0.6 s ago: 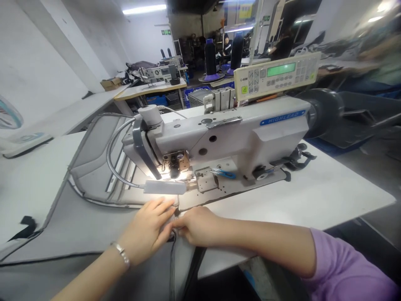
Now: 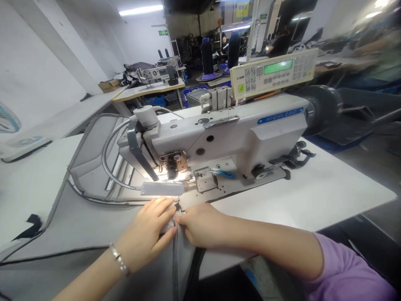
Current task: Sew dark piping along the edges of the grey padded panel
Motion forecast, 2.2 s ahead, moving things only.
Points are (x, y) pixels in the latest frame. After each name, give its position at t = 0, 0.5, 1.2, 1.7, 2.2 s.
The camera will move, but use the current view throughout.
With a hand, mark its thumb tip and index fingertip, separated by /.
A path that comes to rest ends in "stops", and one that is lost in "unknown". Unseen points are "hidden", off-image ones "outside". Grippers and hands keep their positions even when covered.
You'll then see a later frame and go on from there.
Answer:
grey padded panel: (99, 222) (103, 213) (109, 201) (109, 199) (106, 207)
dark piping strip: (195, 268) (192, 261) (190, 242) (188, 241) (191, 243)
left hand: (174, 228)/(178, 212) (175, 219)/(176, 205) (175, 200)/(179, 195) (175, 197)/(178, 190) (175, 199)/(177, 191)
right hand: (186, 232)/(188, 231) (185, 227)/(180, 221) (182, 204)/(181, 204) (181, 200)/(178, 200) (182, 200)/(178, 201)

